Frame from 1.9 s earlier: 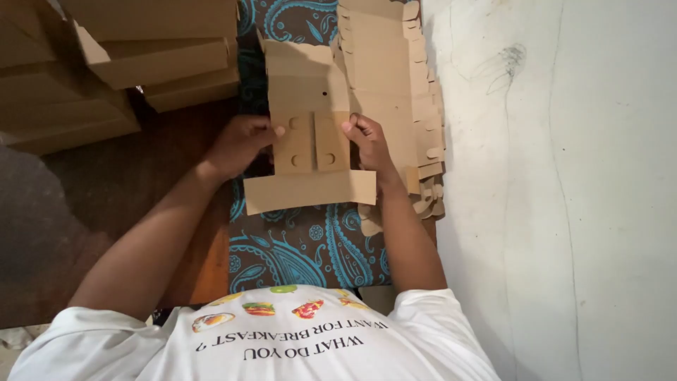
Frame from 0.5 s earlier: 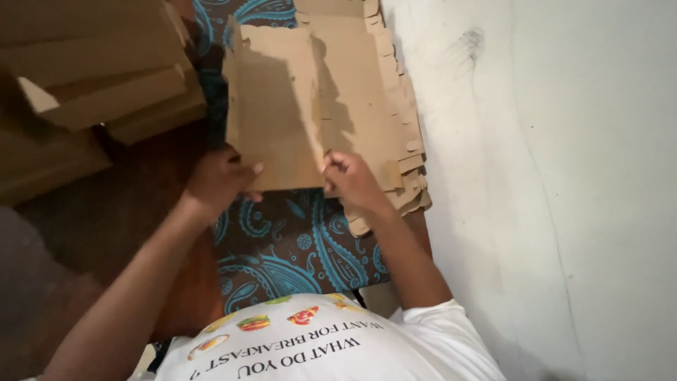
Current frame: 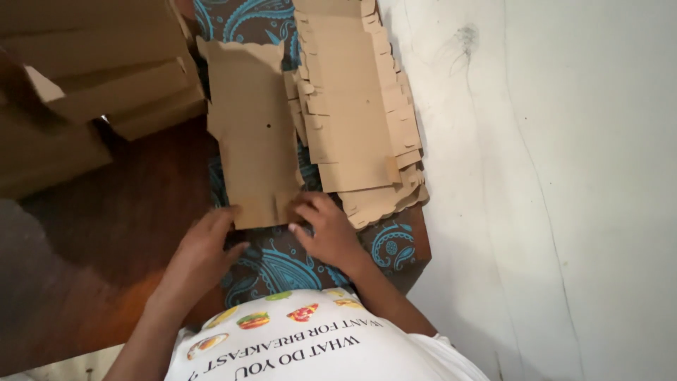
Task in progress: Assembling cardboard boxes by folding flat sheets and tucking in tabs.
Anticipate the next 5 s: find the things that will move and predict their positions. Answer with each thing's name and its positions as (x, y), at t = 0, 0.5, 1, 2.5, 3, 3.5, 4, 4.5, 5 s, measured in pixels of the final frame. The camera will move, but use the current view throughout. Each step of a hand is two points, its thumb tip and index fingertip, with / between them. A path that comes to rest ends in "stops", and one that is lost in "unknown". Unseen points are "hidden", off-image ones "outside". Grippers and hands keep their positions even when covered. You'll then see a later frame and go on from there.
brown cardboard box blank: (254, 138) (253, 144) (258, 157) (266, 172) (262, 181) (262, 179) (268, 191) (264, 194) (264, 196)
left hand: (245, 242)/(240, 209) (229, 234)/(235, 219) (248, 242)/(254, 228) (252, 251)/(251, 229) (239, 238)/(243, 226) (246, 231)/(254, 221) (239, 207)/(231, 204) (250, 211)/(223, 188) (251, 218)/(233, 192)
right hand: (291, 225)/(293, 209) (301, 217)/(292, 217) (298, 230)/(293, 227) (290, 226)/(282, 215) (283, 266)/(310, 188) (290, 230)/(294, 221) (293, 204)/(314, 220) (289, 212)/(313, 173) (281, 217)/(286, 191)

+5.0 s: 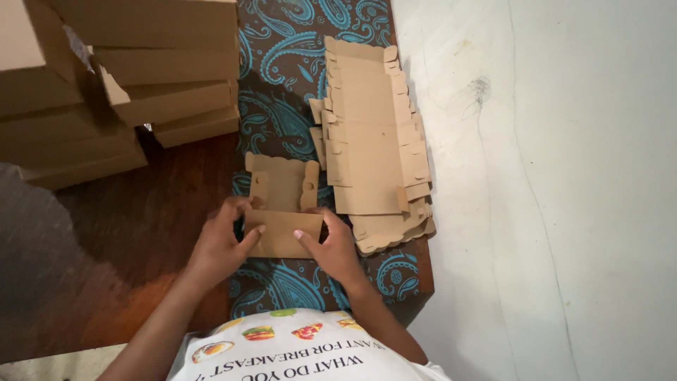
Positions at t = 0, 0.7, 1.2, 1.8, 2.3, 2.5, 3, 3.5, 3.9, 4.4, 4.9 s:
brown cardboard box blank: (282, 210) (282, 207) (291, 201) (288, 201) (291, 204) (290, 205) (290, 207) (290, 205) (282, 191) (283, 185) (286, 184)
left hand: (267, 229)/(254, 203) (266, 226)/(245, 185) (278, 210)/(275, 163) (283, 209)/(273, 164) (279, 211)/(277, 175) (277, 211)/(277, 173) (283, 209)/(277, 174) (283, 209)/(275, 175) (277, 191)/(268, 160) (274, 188)/(265, 158) (272, 189)/(269, 166)
right hand: (296, 231)/(303, 207) (304, 228)/(315, 219) (308, 175)/(320, 144) (315, 175)/(304, 150) (318, 168)/(306, 155) (316, 168)/(310, 162) (313, 165)/(311, 166) (315, 166)/(309, 168) (315, 163)/(307, 154) (308, 168)/(309, 154) (303, 178)/(304, 163)

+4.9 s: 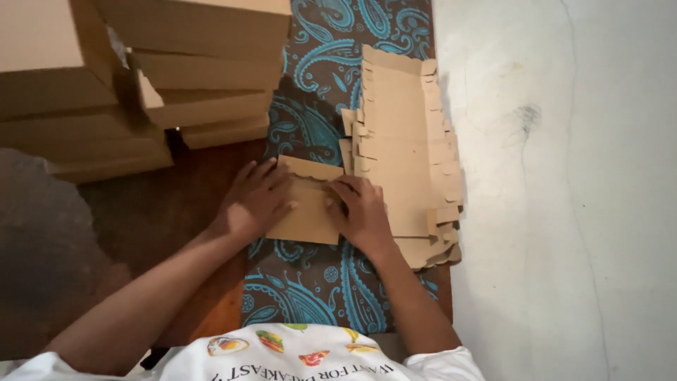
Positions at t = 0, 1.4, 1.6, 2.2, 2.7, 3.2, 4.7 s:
brown cardboard box blank: (308, 201) (303, 173) (302, 177) (301, 185) (304, 191) (303, 202) (299, 218)
left hand: (293, 204)/(291, 179) (290, 196)/(286, 195) (276, 183)/(278, 193) (287, 207)/(276, 196) (287, 187)/(272, 187) (335, 118)/(332, 118) (335, 144)/(337, 141)
right hand: (327, 199)/(330, 183) (330, 237)/(322, 210) (332, 255)/(318, 228) (308, 239)/(307, 216) (337, 216)/(351, 217) (337, 146)/(352, 143) (343, 148)/(344, 135)

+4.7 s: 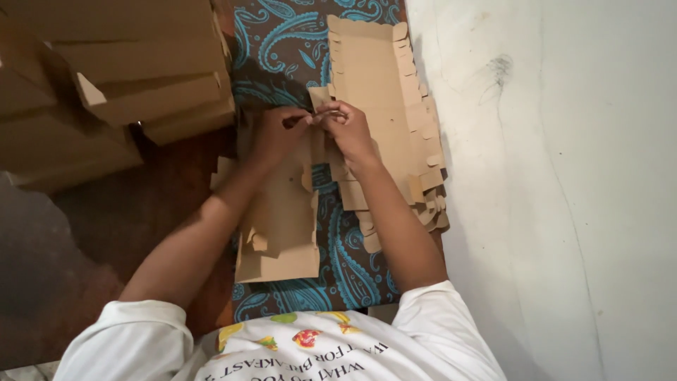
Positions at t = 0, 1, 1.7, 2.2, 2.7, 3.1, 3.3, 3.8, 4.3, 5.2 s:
brown cardboard box blank: (280, 196) (280, 193) (281, 195) (287, 200) (294, 208) (292, 209) (292, 209) (288, 213) stops
left hand: (309, 117)/(310, 113) (310, 116)/(309, 110) (301, 118)/(309, 111) (247, 135)/(254, 119) (250, 136)/(254, 125) (239, 131)/(244, 121) (236, 133)/(239, 127) (240, 137)/(239, 132) (242, 136)/(239, 133) (242, 138)/(245, 124)
right hand: (315, 119)/(315, 106) (324, 113)/(322, 107) (314, 112)/(315, 105) (316, 119)/(317, 115) (261, 136)/(248, 115) (259, 142)/(250, 120) (261, 142)/(245, 124) (255, 140)/(253, 125) (260, 138)/(253, 130) (270, 146)/(259, 134)

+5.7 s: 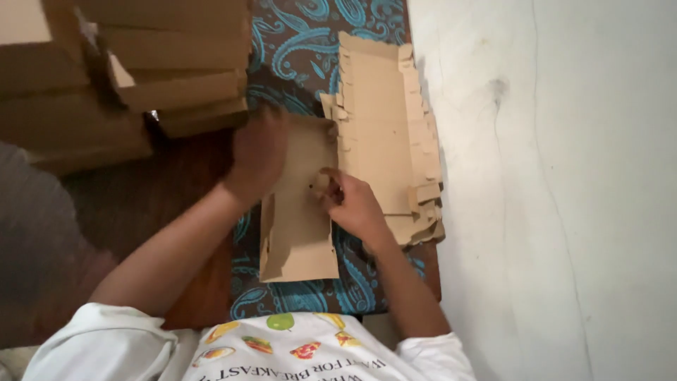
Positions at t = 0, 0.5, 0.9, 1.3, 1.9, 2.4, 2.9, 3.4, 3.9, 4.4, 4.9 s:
brown cardboard box blank: (298, 199) (297, 188) (297, 181) (297, 170) (299, 171) (298, 169) (298, 168) (301, 166) (306, 186) (312, 189) (312, 181)
left hand: (276, 126)/(275, 119) (325, 158)/(327, 168) (317, 163)/(324, 152) (330, 175)/(328, 167) (330, 180)/(332, 174) (328, 179)/(333, 174) (331, 175)/(333, 172) (328, 178)/(332, 171) (259, 169)/(247, 144) (275, 161)/(279, 137) (267, 160)/(257, 152)
right hand: (324, 197)/(320, 170) (337, 200)/(329, 183) (340, 181)/(336, 175) (339, 178)/(339, 167) (336, 179)/(341, 166) (336, 177)/(338, 167) (336, 178)/(340, 167) (339, 172)/(340, 166) (347, 183)/(351, 159) (305, 184)/(305, 169) (278, 183)/(281, 155)

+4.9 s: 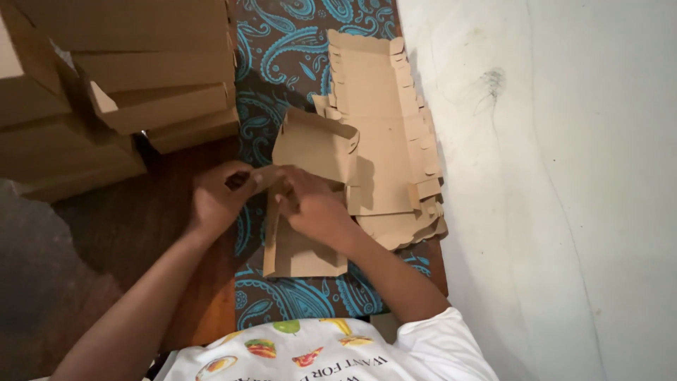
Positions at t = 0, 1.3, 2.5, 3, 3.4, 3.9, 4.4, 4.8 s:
brown cardboard box blank: (310, 190) (308, 193) (306, 193) (308, 194) (308, 193) (305, 192) (299, 165) (290, 129)
left hand: (263, 173)/(252, 164) (262, 180)/(265, 174) (258, 183)/(252, 170) (253, 178)/(257, 171) (265, 182)/(261, 176) (265, 189)/(260, 188) (261, 146)/(258, 163) (257, 147)/(248, 159)
right hand: (275, 197)/(276, 168) (271, 210)/(261, 178) (275, 204)/(269, 177) (278, 200)/(277, 177) (278, 201)/(270, 185) (278, 224)/(273, 208) (343, 182)/(349, 153) (333, 185)/(338, 157)

